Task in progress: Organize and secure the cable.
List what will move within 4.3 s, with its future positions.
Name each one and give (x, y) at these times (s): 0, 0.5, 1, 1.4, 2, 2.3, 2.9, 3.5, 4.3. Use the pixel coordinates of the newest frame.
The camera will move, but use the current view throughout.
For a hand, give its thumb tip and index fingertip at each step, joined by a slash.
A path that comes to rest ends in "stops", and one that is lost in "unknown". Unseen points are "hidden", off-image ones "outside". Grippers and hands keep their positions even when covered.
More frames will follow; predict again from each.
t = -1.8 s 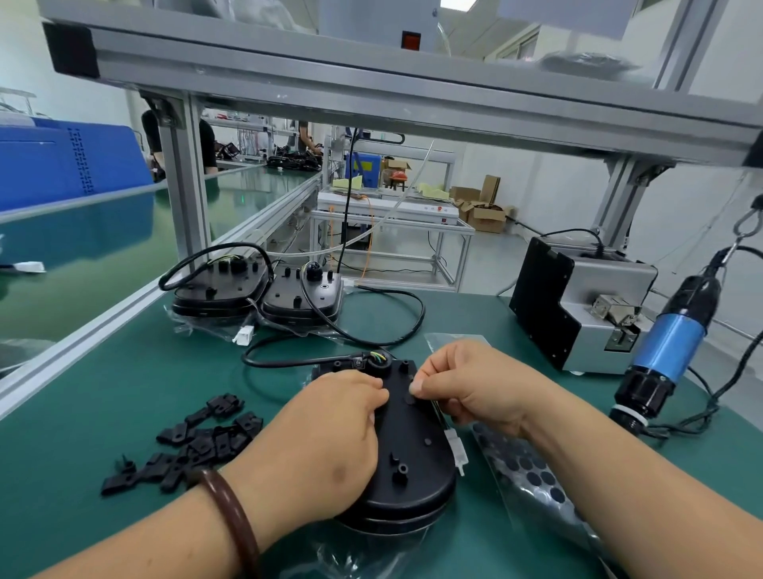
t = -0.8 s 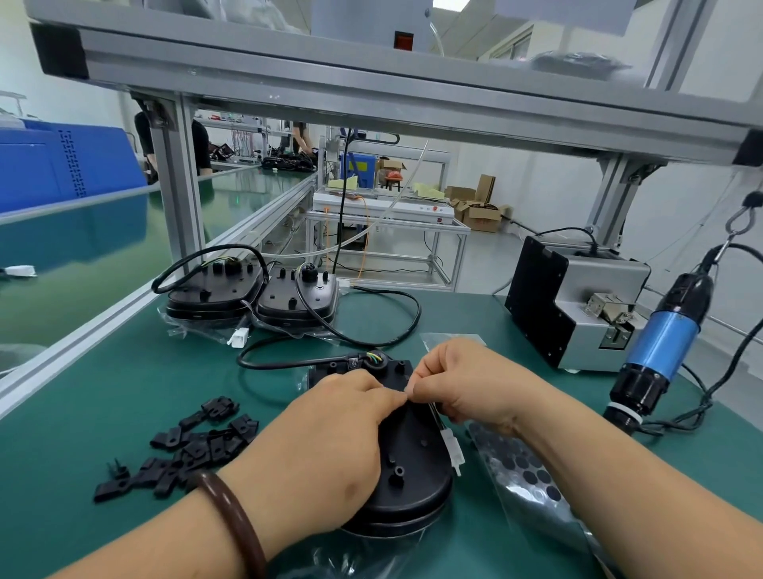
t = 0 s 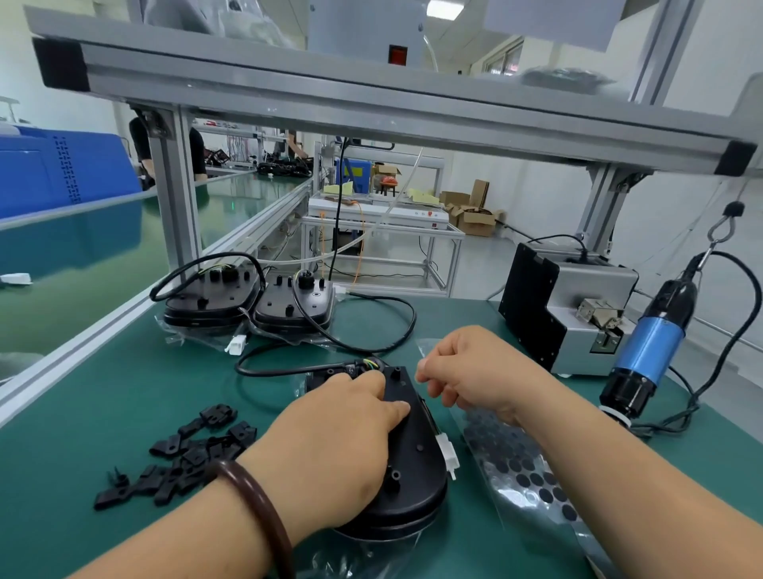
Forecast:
black oval plastic base: (393, 451) (393, 451) (393, 451) (393, 451) (393, 451) (393, 451) (380, 425) (258, 350) hidden
black cable with white connector: (240, 364) (249, 327) (252, 323) (352, 201) (228, 448) (318, 463) (356, 512) (314, 474) hidden
left hand: (372, 424)/(419, 381) (245, 309)/(266, 305) (250, 321)/(255, 331) (361, 204)/(381, 213) (381, 553)/(354, 559) (331, 412)/(319, 321) (337, 444)/(293, 416) (238, 382)/(244, 330) unknown
right hand: (419, 367)/(420, 386) (440, 375)/(454, 391) (445, 383)/(455, 394) (441, 335)/(435, 326) (403, 361)/(366, 335) (399, 362)/(383, 338) (409, 378)/(423, 395) (327, 281)/(304, 296) unknown

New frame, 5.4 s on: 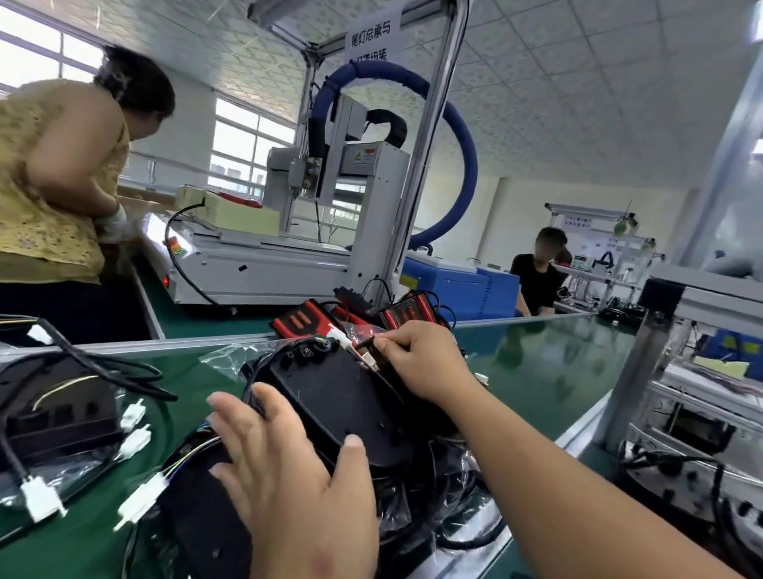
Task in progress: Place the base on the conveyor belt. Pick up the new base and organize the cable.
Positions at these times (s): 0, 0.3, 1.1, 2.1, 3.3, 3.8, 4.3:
black oval plastic base: (337, 406) (585, 439) (585, 439) (585, 439) (585, 439) hidden hidden
black cable with white connector: (399, 516) (314, 538) hidden hidden hidden hidden hidden
black oval plastic base: (733, 525) (733, 525) outside outside outside stops
left hand: (344, 408)/(244, 364) (581, 419)/(493, 332) outside outside outside outside outside
right hand: (377, 335)/(374, 346) (466, 356)/(472, 387) outside outside outside outside outside

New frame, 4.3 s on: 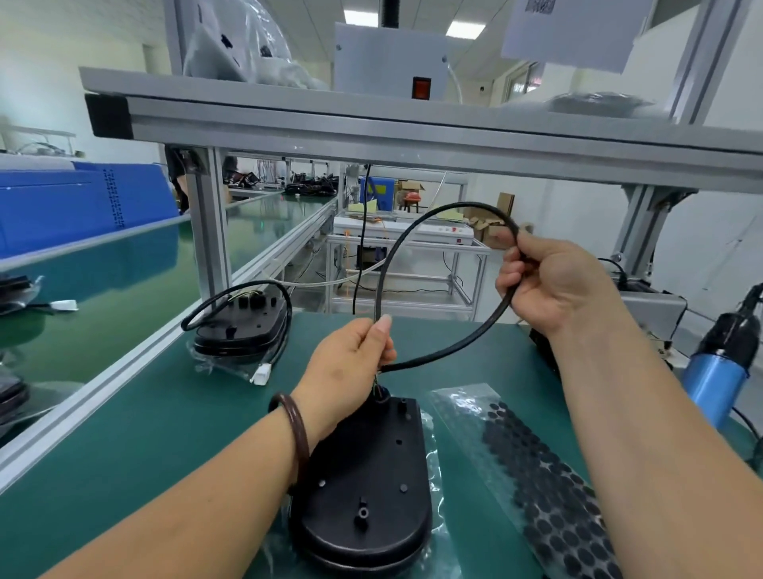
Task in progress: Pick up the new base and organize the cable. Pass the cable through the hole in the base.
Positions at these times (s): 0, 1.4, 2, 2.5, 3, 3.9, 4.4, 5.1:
black cable with white connector: (477, 205) (352, 175) (386, 243) (370, 245) (313, 220) (293, 238) (287, 301) (315, 246)
left hand: (382, 316)/(389, 349) (360, 163)/(349, 182) (413, 240)/(385, 238) (394, 241)/(359, 245) (459, 303)/(503, 239) (412, 285)/(450, 244) (358, 365)/(346, 402) (375, 425)/(381, 417)
right hand: (510, 236)/(494, 234) (499, 264)/(480, 309) (562, 330)/(546, 352) (544, 340)/(535, 363) (494, 298)/(489, 349) (471, 327)/(496, 359) (445, 376)/(419, 363) (370, 348)/(372, 359)

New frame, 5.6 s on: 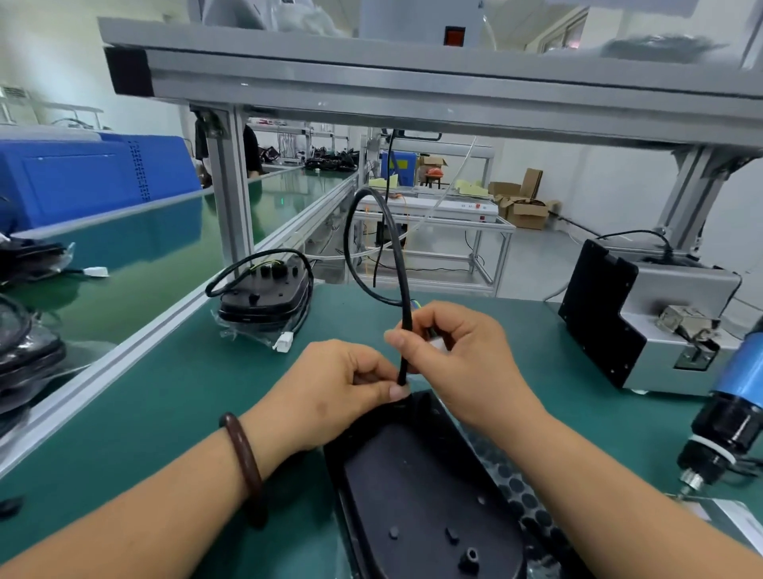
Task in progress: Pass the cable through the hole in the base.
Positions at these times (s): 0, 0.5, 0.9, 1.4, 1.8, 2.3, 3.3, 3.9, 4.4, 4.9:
black cable with white connector: (358, 197) (383, 212) (360, 218) (345, 235) (351, 255) (295, 309) (294, 310) (286, 306) (286, 306) (295, 298)
small black plastic cable clamp: hidden hidden hidden hidden hidden (267, 415) (272, 404) (322, 370) (358, 355) (370, 363)
left hand: (403, 390)/(399, 389) (407, 377)/(407, 372) (412, 383)/(412, 372) (376, 342)/(382, 355) (386, 344)/(393, 349) (248, 381)/(258, 379) (267, 399)/(279, 387) (310, 364)/(333, 346) (254, 402)/(263, 393) (383, 385)/(364, 349)
right hand: (385, 333)/(398, 342) (386, 337)/(407, 349) (376, 345)/(402, 359) (395, 363)/(370, 354) (390, 404)/(405, 391) (382, 413)/(377, 410) (385, 411)/(381, 412) (325, 347)/(328, 379) (360, 358)/(346, 341) (368, 359)/(366, 357)

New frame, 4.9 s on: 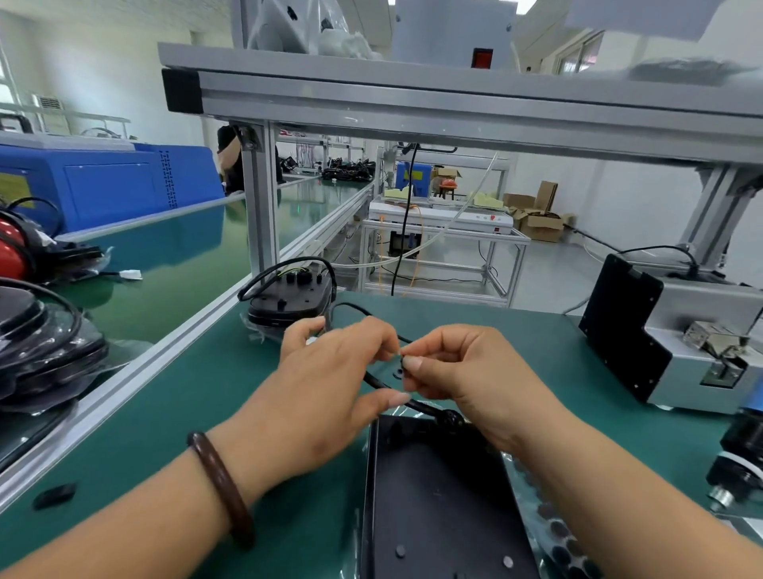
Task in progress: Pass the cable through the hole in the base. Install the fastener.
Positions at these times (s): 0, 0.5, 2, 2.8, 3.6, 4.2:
black cable with white connector: (341, 304) (334, 325) (346, 362) (363, 358) (348, 360) (351, 359)
small black plastic cable clamp: (402, 369) (413, 397) (430, 422) (430, 426) (422, 424) (421, 423)
clear sheet of black dot stickers: (551, 519) (551, 519) (551, 519) (551, 519) (623, 514) (565, 380)
left hand: (416, 390)/(399, 355) (407, 404)/(406, 384) (411, 417)/(435, 414) (419, 418)/(436, 412) (410, 415)/(435, 409) (411, 418)/(437, 412)
right hand: (399, 365)/(398, 363) (409, 393)/(409, 390) (447, 431)/(429, 418) (551, 326)/(548, 325) (530, 450)/(571, 446) (556, 321)/(560, 329)

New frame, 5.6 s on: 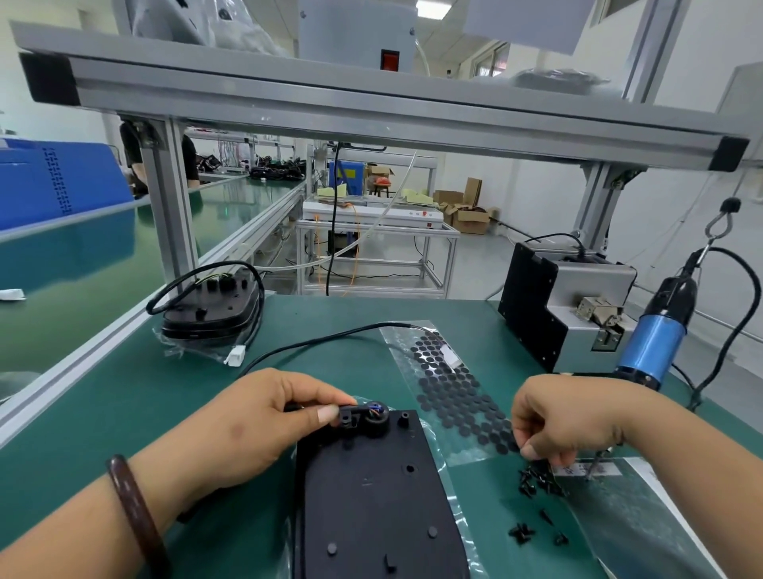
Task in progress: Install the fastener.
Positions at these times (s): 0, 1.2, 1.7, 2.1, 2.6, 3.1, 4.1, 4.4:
black cable with white connector: (248, 367) (236, 364) (238, 360) (262, 370) (282, 362) (291, 360) (253, 364) (255, 369)
small black screw: (532, 461) (345, 407) (346, 400) (349, 400) (360, 406) (364, 421) (360, 413) (360, 409)
left hand: (339, 412)/(364, 402) (356, 424)/(334, 382) (368, 417)/(336, 399) (336, 421)/(346, 405) (356, 407)/(356, 412) (360, 405)/(368, 420) (354, 398)/(352, 419) (355, 392)/(349, 423)
right hand: (522, 452)/(526, 453) (345, 410)/(341, 395) (346, 410)/(347, 395) (352, 412)/(349, 405) (364, 419)/(361, 405) (371, 429)/(367, 422) (371, 414)/(363, 413) (365, 415)/(371, 415)

